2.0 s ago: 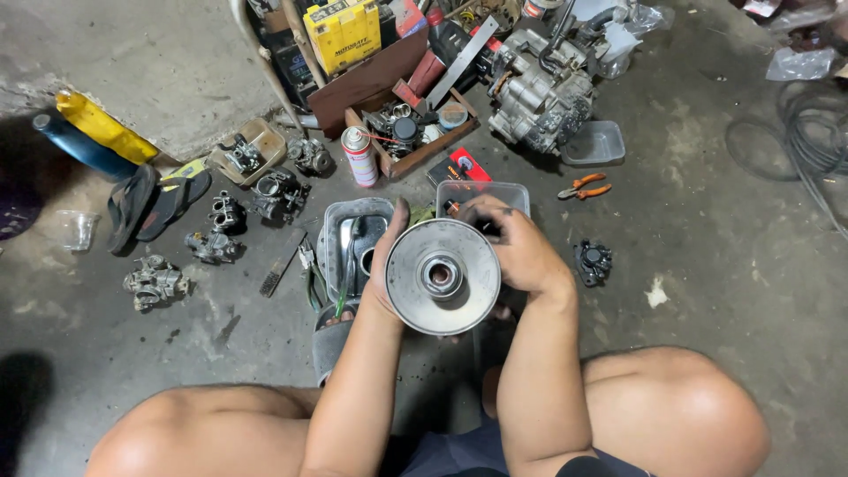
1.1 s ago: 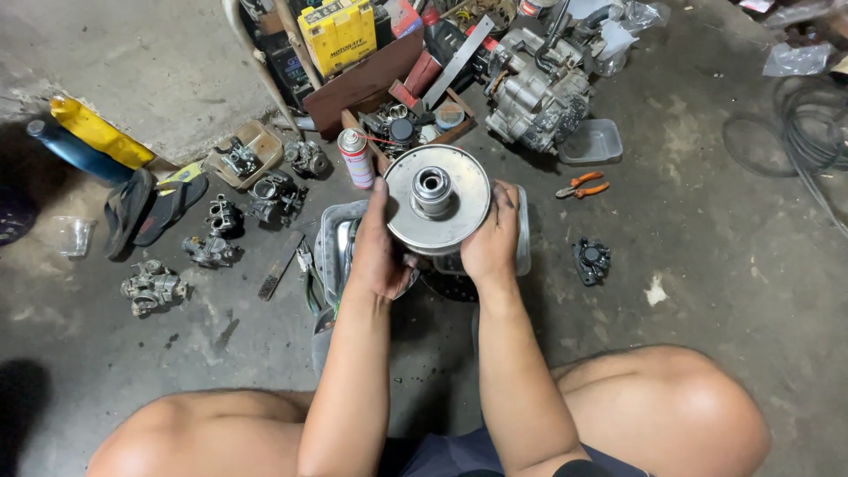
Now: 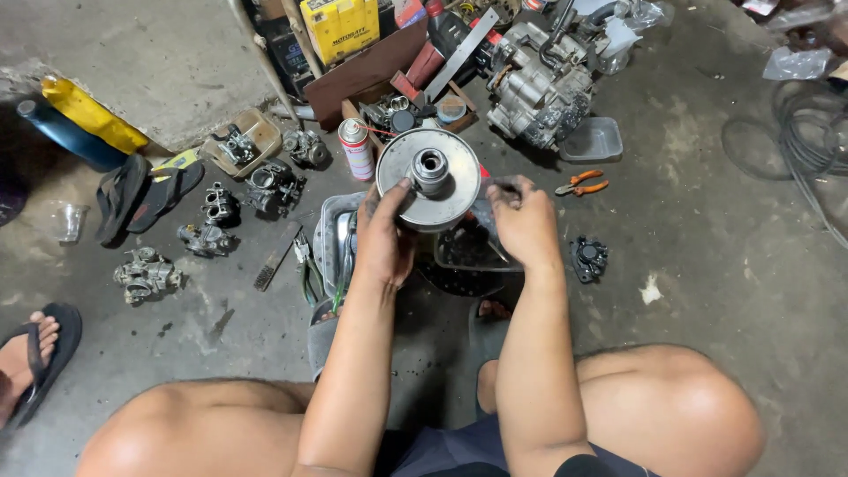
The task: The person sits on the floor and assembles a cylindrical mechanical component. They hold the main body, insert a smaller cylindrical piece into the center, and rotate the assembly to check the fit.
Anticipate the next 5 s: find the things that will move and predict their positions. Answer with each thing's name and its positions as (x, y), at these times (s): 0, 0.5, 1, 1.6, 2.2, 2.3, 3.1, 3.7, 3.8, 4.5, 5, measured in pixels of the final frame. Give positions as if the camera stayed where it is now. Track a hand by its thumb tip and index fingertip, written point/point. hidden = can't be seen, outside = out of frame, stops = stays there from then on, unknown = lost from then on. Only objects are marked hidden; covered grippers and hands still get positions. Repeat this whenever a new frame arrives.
round metal pulley assembly with cylindrical hub: (428, 179) (409, 175) (394, 170) (374, 174) (313, 165) (310, 166) (402, 175) (446, 188) (446, 188) (440, 201) (436, 205)
left hand: (411, 176)/(402, 162) (388, 174)/(379, 161) (367, 168)/(363, 160) (341, 171)/(344, 164) (285, 167)/(285, 164) (279, 167)/(279, 164) (371, 173)/(363, 162) (401, 184)/(432, 168) (404, 186)/(436, 169) (403, 197)/(437, 190) (375, 187)/(425, 177)
right hand: (494, 195)/(495, 188) (470, 227)/(462, 228) (459, 224)/(455, 221) (480, 176)/(470, 178) (380, 219)/(383, 208) (369, 221)/(378, 211) (448, 165)/(445, 165) (483, 173)/(482, 165) (484, 173)/(484, 167) (430, 215)/(464, 189) (431, 221)/(456, 183)

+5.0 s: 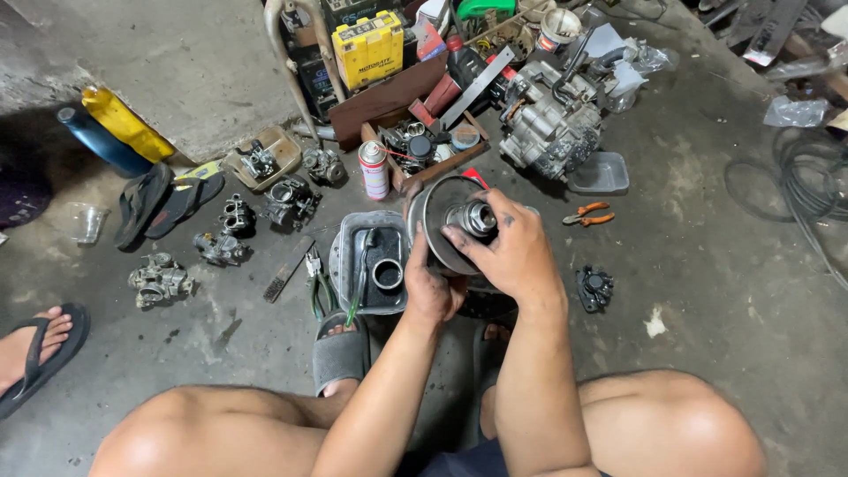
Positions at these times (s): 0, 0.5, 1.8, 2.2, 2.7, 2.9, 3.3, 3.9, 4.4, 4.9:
round metal pulley assembly with cylindrical hub: (453, 223) (458, 225) (431, 218) (364, 198) (399, 205) (417, 210) (432, 214) stops
left hand: (398, 203)/(445, 196) (462, 240)/(466, 262) (379, 197)/(410, 174) (300, 190)/(348, 165) (348, 204)/(379, 184) (367, 209)/(400, 189) (369, 201)/(414, 178) (387, 223)/(419, 195) (386, 208)/(424, 196) (378, 205)/(420, 195)
right hand: (446, 238)/(471, 204) (454, 236)/(478, 210) (459, 236)/(465, 193) (457, 225)/(453, 203) (429, 212)/(440, 184) (437, 217)/(451, 189) (454, 216)/(456, 182) (461, 223)/(458, 188) (414, 280)/(448, 179) (422, 287)/(449, 173)

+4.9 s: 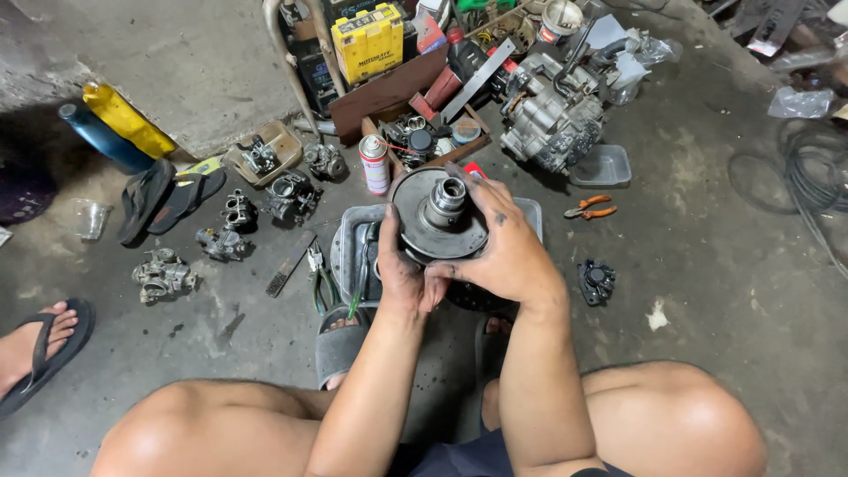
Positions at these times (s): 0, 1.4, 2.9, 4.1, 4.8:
round metal pulley assembly with cylindrical hub: (439, 213) (407, 209) stops
left hand: (381, 202)/(422, 191) (396, 230)/(407, 207) (395, 234)/(399, 207) (375, 225)/(389, 192) (387, 226)/(352, 188)
right hand: (425, 283)/(452, 169) (437, 219)/(441, 221) (430, 219)/(434, 221) (425, 219)/(430, 222) (437, 215)/(451, 187)

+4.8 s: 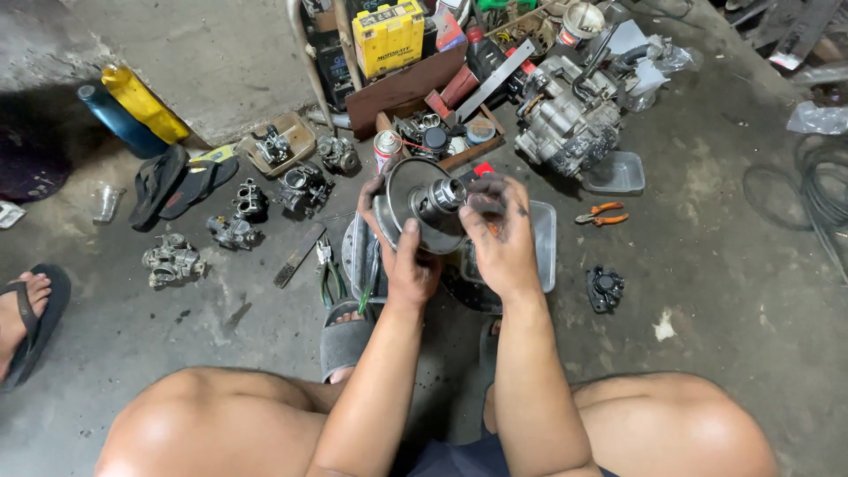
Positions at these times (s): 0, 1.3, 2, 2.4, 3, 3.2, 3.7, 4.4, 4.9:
round metal pulley assembly with cylindrical hub: (424, 207) (501, 214) (514, 215) (513, 217) stops
left hand: (406, 223)/(372, 184) (466, 205)/(468, 167) (477, 200)/(488, 171) (484, 203)/(492, 175) (486, 200)/(496, 166) (497, 204)/(499, 168) (490, 196)/(503, 166) stops
right hand: (453, 214)/(469, 187) (495, 231)/(515, 202) (511, 233)/(529, 204) (512, 235)/(530, 206) (511, 235)/(527, 206) (520, 233)/(536, 212) (514, 237)/(533, 208) (526, 237)/(541, 211) (518, 244)/(533, 213)

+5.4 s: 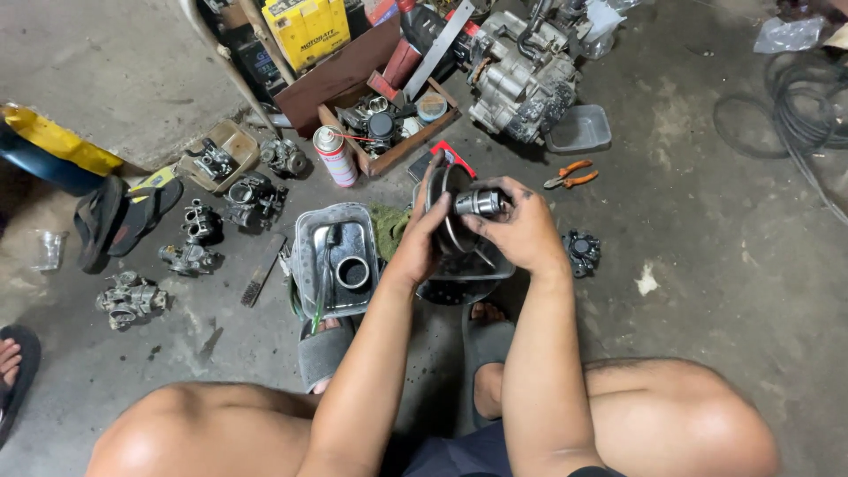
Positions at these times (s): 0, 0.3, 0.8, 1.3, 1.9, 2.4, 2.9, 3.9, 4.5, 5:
left hand: (444, 198)/(434, 159) (435, 194)/(432, 158) (449, 207)/(436, 159) (448, 200)/(441, 157) (449, 202)/(439, 155) (446, 206)/(437, 157) (445, 199)/(439, 157) (458, 201)/(432, 157) (486, 217)/(439, 162) (486, 217)/(433, 158)
right hand: (469, 229)/(479, 193) (467, 230)/(476, 195) (480, 226)/(490, 198) (467, 240)/(475, 197) (473, 232)/(486, 200) (481, 227)/(490, 205) (471, 237)/(479, 201) (481, 230)/(484, 194) (491, 217)/(498, 205) (482, 217)/(488, 199)

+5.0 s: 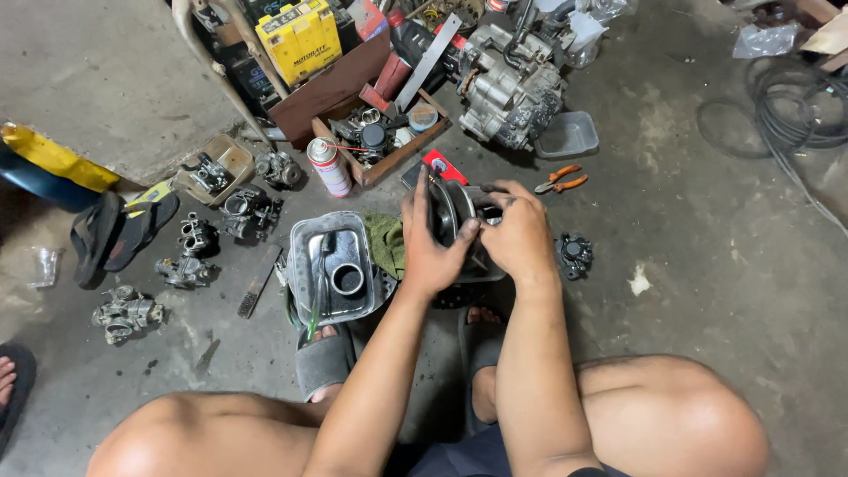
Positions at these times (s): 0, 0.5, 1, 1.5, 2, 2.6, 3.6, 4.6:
round metal pulley assembly with cylindrical hub: (454, 217) (456, 213) (455, 211) (456, 210) (436, 214) (462, 232) (457, 211) (468, 211)
left hand: (478, 221)/(425, 164) (480, 220)/(426, 165) (482, 222)/(426, 166) (483, 223)/(425, 165) (404, 191)/(402, 166) (418, 186)/(470, 210) (438, 202)/(424, 151) (460, 205)/(444, 151)
right hand: (475, 221)/(480, 203) (476, 219)/(475, 208) (477, 223)/(476, 206) (479, 222)/(473, 207) (493, 195)/(488, 189) (461, 244)/(465, 201) (471, 231)/(477, 198) (474, 237)/(482, 202)

